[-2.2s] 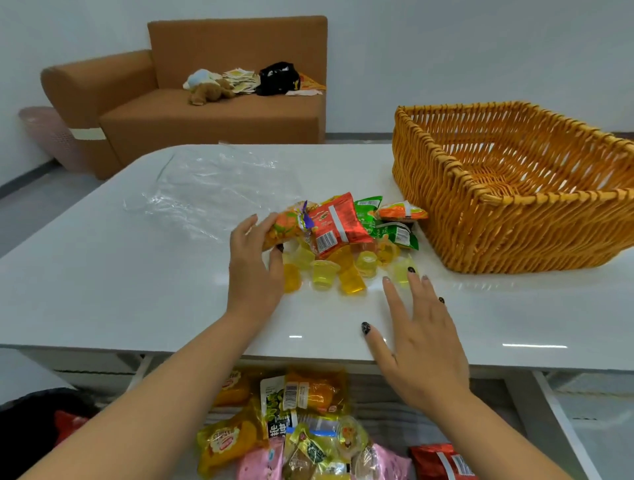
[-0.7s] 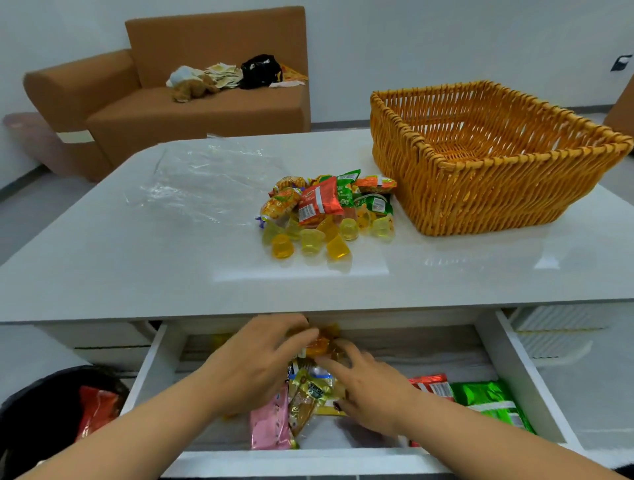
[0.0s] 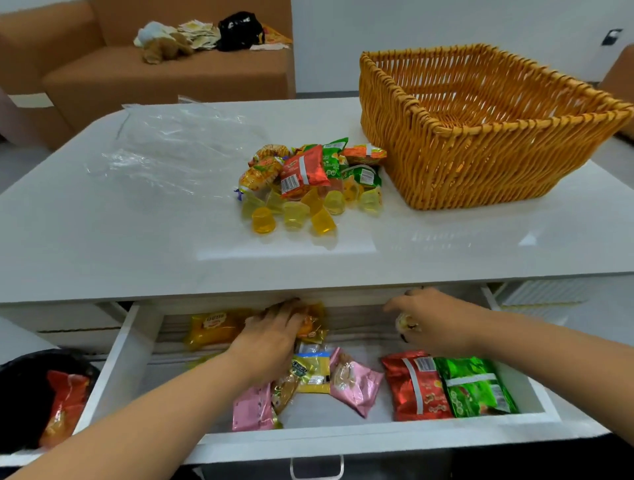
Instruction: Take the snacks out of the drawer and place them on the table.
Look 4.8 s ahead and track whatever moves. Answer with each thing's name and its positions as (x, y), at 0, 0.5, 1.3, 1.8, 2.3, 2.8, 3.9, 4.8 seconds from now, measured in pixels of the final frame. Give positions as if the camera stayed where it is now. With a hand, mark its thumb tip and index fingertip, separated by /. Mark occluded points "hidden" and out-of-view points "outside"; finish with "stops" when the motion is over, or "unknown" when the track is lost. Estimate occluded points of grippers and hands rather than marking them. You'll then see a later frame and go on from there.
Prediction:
red snack packet: (415, 385) (412, 386) (400, 387) (389, 391) (351, 232) (352, 208) (360, 232) (360, 232)
small yellow jelly cup: (407, 325) (434, 385) hidden hidden (404, 241) (384, 219) hidden (405, 219)
orange snack packet with barcode: (310, 325) (334, 339) (351, 399) (345, 401) (346, 390) (346, 352) (368, 150) (355, 156)
pink snack packet: (355, 381) (355, 381) (375, 400) (365, 415) (358, 408) (365, 363) (368, 183) (359, 186)
left hand: (293, 338)/(307, 298) (330, 350)/(334, 312) (337, 416)/(351, 351) (331, 415)/(343, 372) (334, 415)/(338, 380) (348, 385)/(344, 349) (366, 147)/(332, 106) (208, 346)/(208, 307)
right hand: (400, 322)/(378, 300) (426, 399)/(398, 344) (412, 394)/(405, 355) (407, 378)/(394, 357) (380, 227)/(385, 216) (377, 199)/(395, 184) (400, 197)/(404, 198) (262, 346)/(262, 318)

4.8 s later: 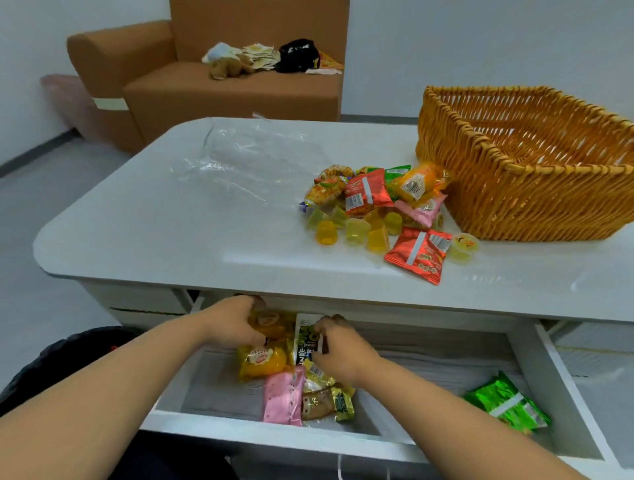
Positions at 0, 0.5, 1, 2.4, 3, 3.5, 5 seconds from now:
yellow wrapped cake: (263, 360) (270, 360) (258, 359) (309, 226) (310, 233) stops
yellow wrapped cake: (269, 323) (278, 327) (271, 342) (292, 213) (269, 206) stops
white and black snack packet: (307, 338) (310, 341) (348, 360) (362, 159) (348, 190) stops
clear brown snack packet: hidden hidden (368, 396) (354, 184) (369, 174) stops
green snack packet: (508, 405) (508, 405) (508, 405) (508, 405) (508, 405) (504, 411) (376, 351)
pink snack packet: (283, 397) (283, 397) (283, 397) (283, 397) (283, 397) (279, 403) (303, 410)
yellow packet with blue edge: (318, 376) (318, 376) (318, 376) (318, 376) (318, 376) (318, 376) (341, 387)
brown snack in gold-edged wrapper: (327, 404) (327, 404) (327, 404) (327, 404) (327, 404) (327, 404) (351, 404)
left hand: (266, 342)/(265, 306) (264, 379)/(262, 327) (258, 382)/(257, 346) (312, 235)/(289, 218) (340, 267)/(330, 222) (331, 374)/(332, 341) (326, 405)/(329, 377)
right hand: (313, 349)/(312, 324) (309, 340)/(341, 317) (359, 357)/(358, 349) (385, 148)/(381, 137) (468, 332)/(454, 330) (519, 416)/(480, 367) (375, 349)/(384, 348)

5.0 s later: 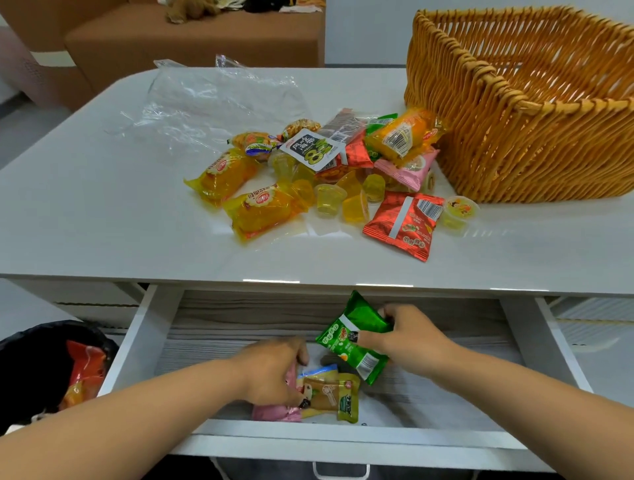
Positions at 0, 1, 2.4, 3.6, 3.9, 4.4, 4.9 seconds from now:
white drawer with metal handle: (342, 376) (342, 376) (342, 376) (342, 376) (342, 376) (344, 359) (346, 346)
green snack packet: (357, 337) (374, 97) (337, 124) stops
pink snack packet: (277, 404) (274, 235) (200, 212) (278, 138) (278, 145) stops
yellow packet with blue edge: (319, 377) (289, 169) (218, 156) (308, 122) stops
brown snack in gold-edged wrapper: (330, 395) (331, 178) (238, 139) hidden hidden hidden hidden
left hand: (303, 397)/(306, 365) (293, 192)/(276, 199) (194, 165)/(193, 176) (273, 134)/(272, 130) (351, 227)/(302, 146) (292, 423)/(276, 287) (290, 371)/(297, 264)
right hand: (354, 337)/(365, 334) (377, 92)/(386, 82) (246, 102)/(253, 93) (399, 198)/(391, 168) (382, 350)/(380, 233) (381, 434)/(373, 303) (389, 381)/(395, 274)

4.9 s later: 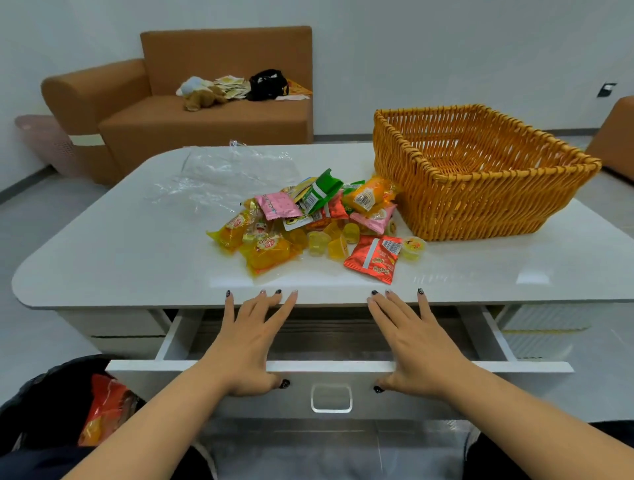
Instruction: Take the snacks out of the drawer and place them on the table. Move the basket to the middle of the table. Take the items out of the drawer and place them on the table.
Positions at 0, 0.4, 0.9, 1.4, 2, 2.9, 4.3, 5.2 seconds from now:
white drawer with metal handle: (334, 351) (332, 336) (331, 333) (333, 334) (333, 334) hidden hidden hidden
left hand: (291, 372)/(295, 286) (280, 350)/(296, 297) (273, 325)/(293, 284) (301, 330)/(298, 282) (334, 222)/(333, 186) (368, 4)/outside outside (489, 36)/(468, 43)
right hand: (368, 375)/(366, 292) (384, 354)/(367, 294) (381, 319)/(364, 280) (372, 329)/(362, 281) (389, 221)/(388, 178) outside outside (513, 19)/(495, 28)

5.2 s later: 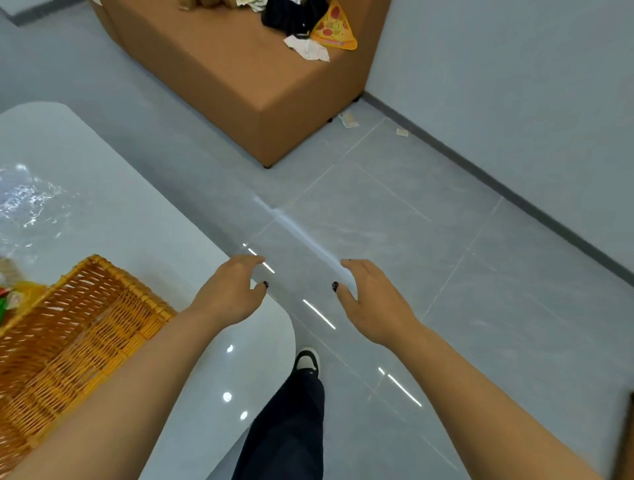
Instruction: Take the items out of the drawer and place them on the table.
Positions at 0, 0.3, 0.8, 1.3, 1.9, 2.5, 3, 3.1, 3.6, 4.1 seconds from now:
white drawer with metal handle: hidden hidden (167, 220) (167, 220) (176, 227) (186, 235) (181, 213) (182, 213) (199, 201) (203, 193)
white and orange biscuit box: hidden hidden hidden hidden hidden hidden hidden (189, 218) (189, 218) (208, 201)
left hand: (265, 280)/(261, 253) (270, 213)/(261, 199) (247, 174)/(228, 173) (200, 188)/(183, 195) (203, 208)/(178, 214) (215, 209)/(199, 217) (214, 217)/(205, 222) (211, 215)/(208, 219) (241, 191)/(235, 196) (215, 190)/(211, 200)
right hand: (336, 281)/(343, 256) (322, 195)/(322, 181) (287, 130)/(277, 125) (201, 146)/(190, 146) (190, 199)/(170, 209) (199, 197)/(185, 213) (183, 189)/(180, 196) (190, 189)/(182, 197) (215, 171)/(211, 178) (213, 169)/(210, 179)

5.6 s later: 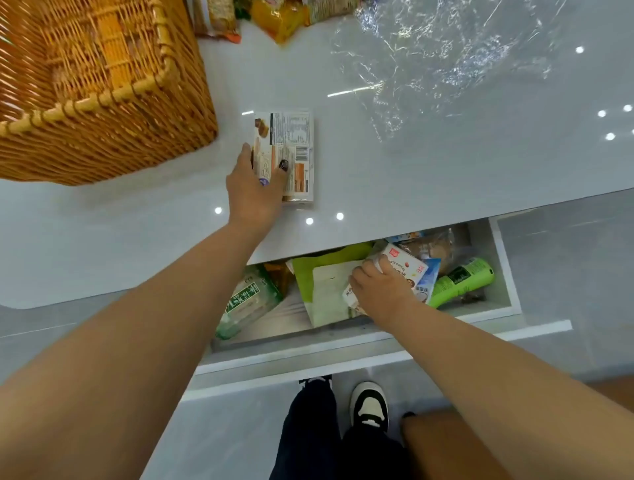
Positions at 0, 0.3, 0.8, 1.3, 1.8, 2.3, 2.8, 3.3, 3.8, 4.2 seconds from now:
white and orange biscuit box: (283, 157) (255, 93) stops
white box with cookie pictures: (391, 276) (387, 276) (387, 281) (326, 271) (344, 209) (316, 147) (314, 119) stops
green-labelled tea bottle: (248, 297) (248, 297) (241, 295) (233, 337) (215, 242) (204, 185) (227, 151) stops
lime green bottle with white cap: (460, 282) (460, 282) (460, 282) (460, 282) (460, 282) (460, 282) (460, 282) (442, 289) (461, 288) (491, 162)
blue and white sachet: (427, 278) (427, 278) (427, 278) (427, 278) (427, 278) (427, 278) (427, 278) (427, 278) (406, 302) (460, 253)
left hand: (280, 164)/(267, 144) (263, 304)/(249, 255) (270, 310)/(250, 261) (242, 385)/(216, 307) (255, 288)/(177, 204) (245, 206)/(159, 159) (272, 237)/(193, 207) (361, 303)/(367, 286) (371, 306)/(369, 297) (386, 278)/(397, 281)
right hand: (370, 296)/(355, 268) (376, 296)/(357, 268) (373, 291)/(356, 268) (344, 262)/(352, 236) (354, 221)/(374, 224) (332, 171)/(344, 165) (387, 265)/(377, 247) (448, 290)/(431, 264) (465, 301)/(440, 270) (468, 186)/(485, 143)

